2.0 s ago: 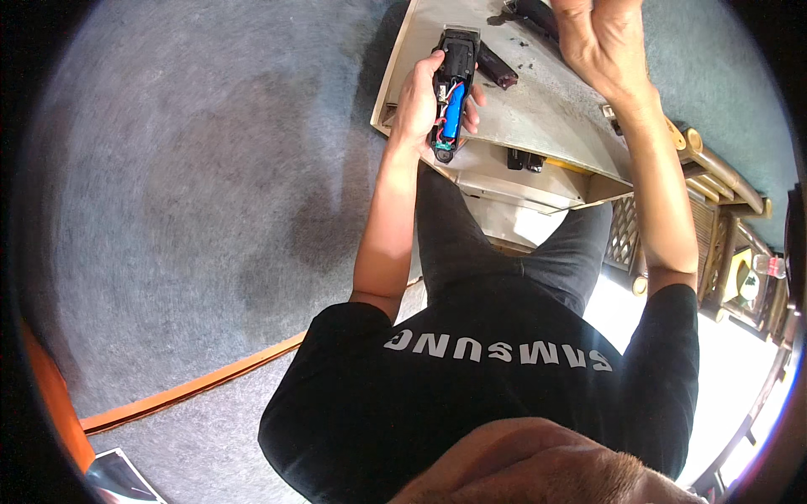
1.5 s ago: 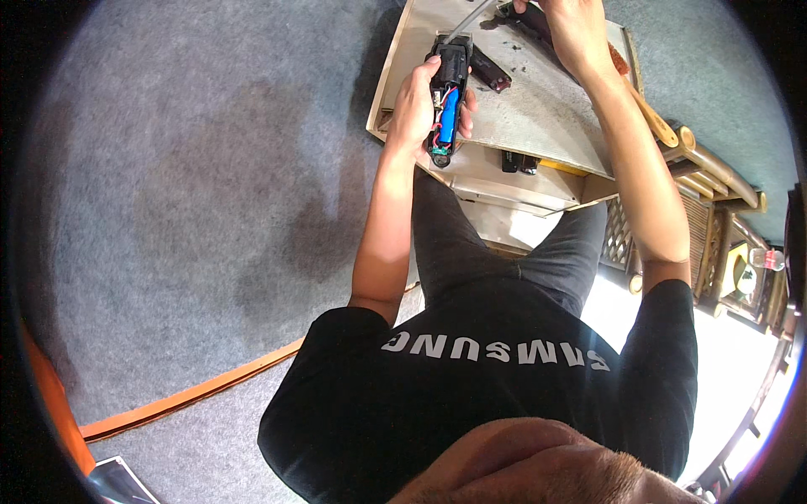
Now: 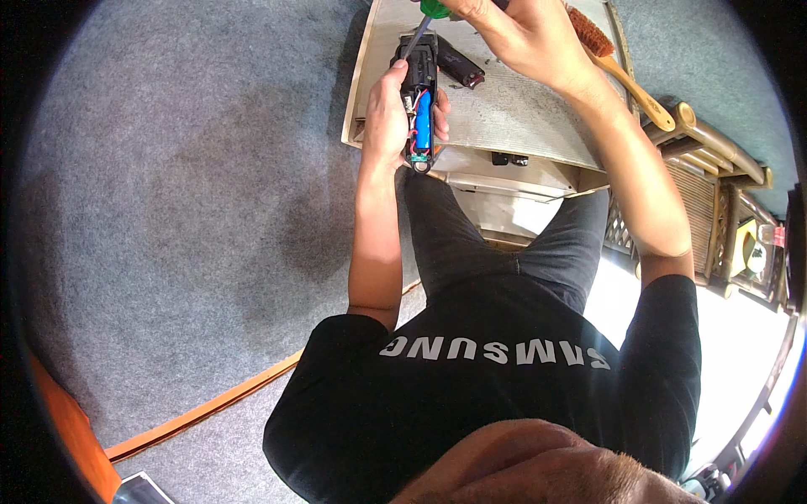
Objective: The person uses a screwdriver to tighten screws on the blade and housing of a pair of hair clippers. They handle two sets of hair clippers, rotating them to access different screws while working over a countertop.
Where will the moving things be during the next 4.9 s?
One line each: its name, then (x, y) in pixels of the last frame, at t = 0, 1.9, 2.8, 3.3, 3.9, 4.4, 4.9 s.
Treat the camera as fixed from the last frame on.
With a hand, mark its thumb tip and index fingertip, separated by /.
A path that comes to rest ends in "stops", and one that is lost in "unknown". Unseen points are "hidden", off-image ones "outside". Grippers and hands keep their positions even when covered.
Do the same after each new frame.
left hand: (397, 64)/(431, 84) (412, 64)/(436, 80) (413, 64)/(436, 82) (412, 65)/(437, 82) (413, 66)/(436, 81) (410, 69)/(447, 98) (410, 69)/(448, 99)

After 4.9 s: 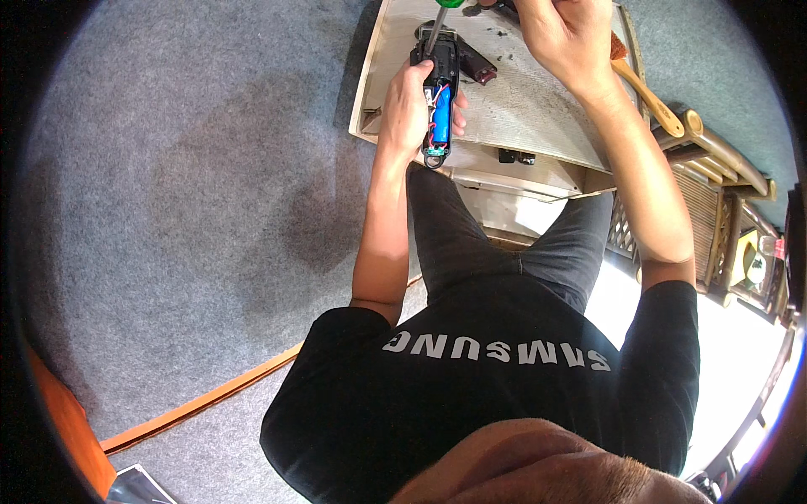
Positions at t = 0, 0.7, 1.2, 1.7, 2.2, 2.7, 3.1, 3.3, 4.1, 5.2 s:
black hair clipper with blue battery: (440, 97) (441, 98) (440, 98) (440, 98) (440, 96) (448, 91) (452, 78) (453, 80) (446, 83) (445, 85)
green-handled screwdriver: (446, 6) (456, 6) (442, 9) (440, 9) outside outside (509, 41) (510, 56) (535, 62) (532, 68)
left hand: (420, 63)/(457, 95) (424, 67)/(448, 81) (419, 63)/(453, 89) (422, 66)/(448, 83) (422, 63)/(454, 90) (442, 54)/(460, 64) (454, 53)/(459, 59) (447, 58)/(457, 65) (428, 57)/(456, 63) (429, 56)/(455, 64)
right hand: outside outside outside outside outside outside (594, 69)/(627, 33) (586, 94)/(605, 58) (563, 95)/(569, 65) (563, 98)/(569, 67)

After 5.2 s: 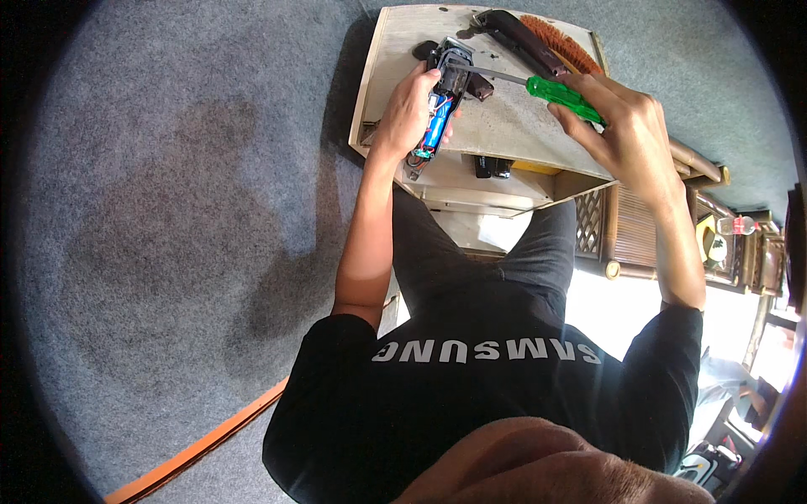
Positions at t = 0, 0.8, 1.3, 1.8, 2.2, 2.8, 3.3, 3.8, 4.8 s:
black hair clipper with blue battery: (443, 101) (444, 99) (440, 99) (440, 98) (441, 99) (435, 101) (416, 95) (417, 98) (423, 94)
green-handled screwdriver: (536, 86) (501, 50) (496, 35) (498, 38) (499, 35) (514, 45) (526, 84) (498, 76) (502, 60)
left hand: (432, 73)/(452, 82) (429, 70)/(453, 94) (425, 68)/(449, 94) (429, 72)/(448, 94) (427, 72)/(448, 93) (422, 72)/(445, 91) (396, 67)/(433, 85) (395, 70)/(432, 87) (400, 69)/(441, 84)
right hand: (562, 111)/(566, 86) (537, 58)/(561, 35) (523, 37)/(549, 11) (517, 43)/(558, 21) (522, 37)/(568, 18) (549, 54)/(566, 31) (518, 90)/(527, 75) (504, 87)/(511, 85) (485, 77)/(488, 71)

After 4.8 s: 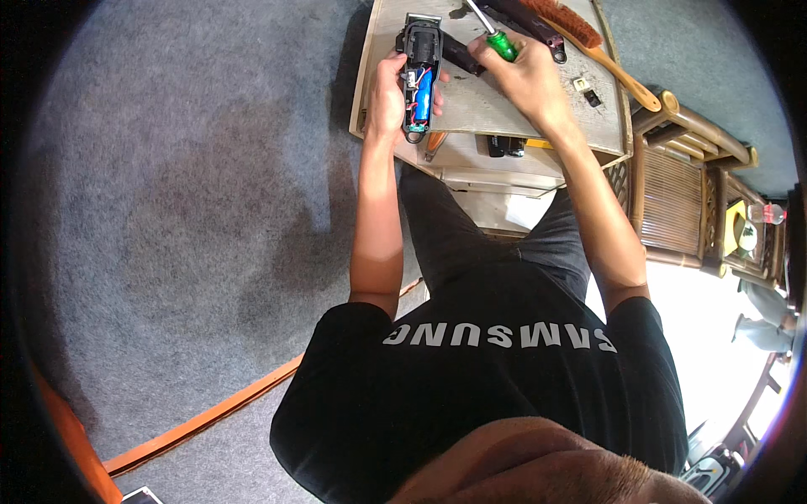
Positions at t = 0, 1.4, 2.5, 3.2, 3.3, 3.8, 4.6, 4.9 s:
black hair clipper with blue battery: (420, 77) (435, 78) (432, 81) (435, 76) stops
green-handled screwdriver: (494, 35) (464, 51) (460, 45) (525, 86) (522, 89) (520, 91) (526, 70) (501, 59)
left hand: (393, 55)/(437, 65) (426, 60)/(435, 43) (427, 61)/(441, 53) (425, 61)/(443, 64) (426, 61)/(444, 64) (428, 63)/(445, 64) (419, 62)/(443, 41) (419, 62)/(435, 33)
right hand: (478, 53)/(484, 48) (444, 64)/(455, 59) (445, 59)/(461, 45) (540, 107)/(537, 83) (537, 108)/(534, 84) (534, 110)/(531, 86) (546, 93)/(540, 63) (526, 75)/(535, 40)

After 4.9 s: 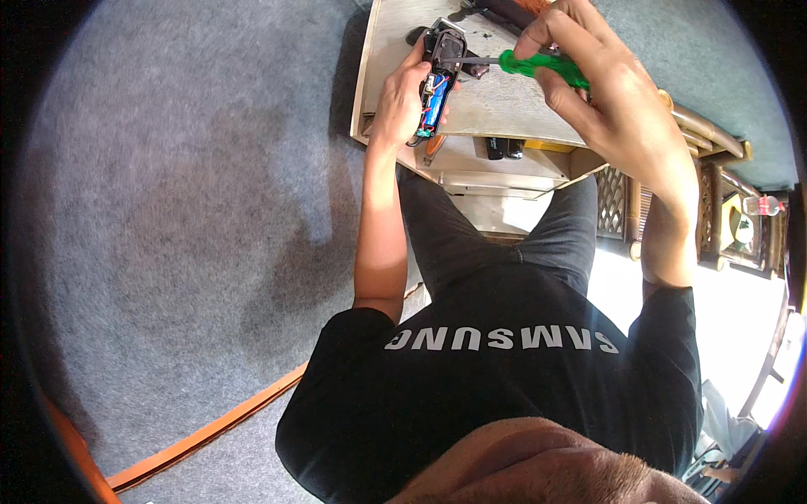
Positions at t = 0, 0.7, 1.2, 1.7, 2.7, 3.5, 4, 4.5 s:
black hair clipper with blue battery: (439, 78) (439, 79) (436, 80) (437, 79) (437, 80) (430, 80) (401, 81) (392, 81)
green-handled screwdriver: (509, 62) (501, 48) (494, 52) (496, 43) (496, 47) (499, 54) (574, 39) (533, 64)
left hand: (419, 66)/(434, 37) (421, 65)/(429, 36) (422, 64)/(430, 36) (422, 67)/(426, 36) (423, 65)/(426, 37) (419, 61)/(424, 37) (381, 55)/(396, 48) (363, 54)/(403, 61)
right hand: (535, 78)/(542, 43) (535, 59)/(552, 18) (504, 34)/(529, 0) (514, 83)/(513, 33) (508, 64)/(519, 28) (511, 75)/(544, 39) (575, 60)/(591, 56) (540, 80)/(541, 61)

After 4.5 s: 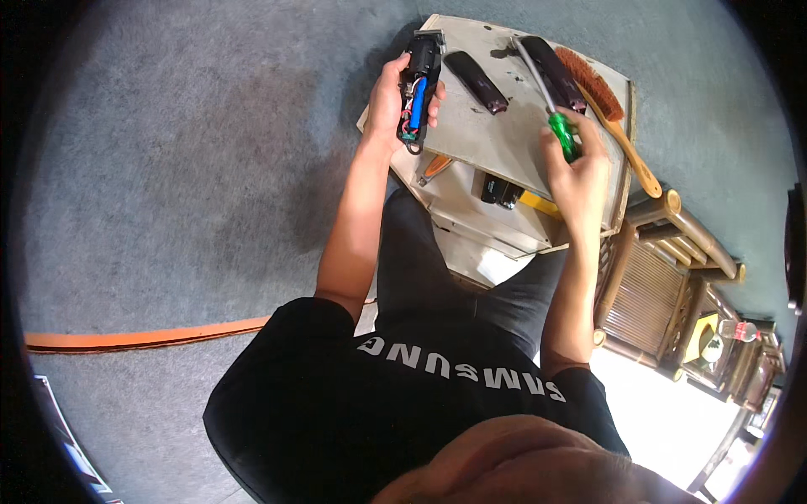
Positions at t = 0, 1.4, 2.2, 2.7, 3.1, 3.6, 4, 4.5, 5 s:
black hair clipper with blue battery: (419, 89) (435, 84) (434, 117) (432, 87) (430, 84) stops
green-handled screwdriver: (555, 117) (577, 120) (518, 109) (539, 104) (539, 115) (457, 120) stops
dark maroon clipper housing cover: (477, 82) (477, 82) (477, 82) (477, 82) (470, 51) (427, 67) stops
left hand: (403, 55)/(437, 75) (417, 56)/(441, 69) (402, 53)/(432, 64) (395, 56)/(441, 69) (396, 54)/(440, 66) (429, 65)/(431, 71) (436, 70)/(433, 70) stops
right hand: (556, 134)/(563, 118) (551, 123)/(568, 124) (497, 112)/(523, 107) (508, 105)/(536, 97) (490, 101)/(517, 91) (440, 130)/(470, 117) (438, 131)/(471, 120) stops

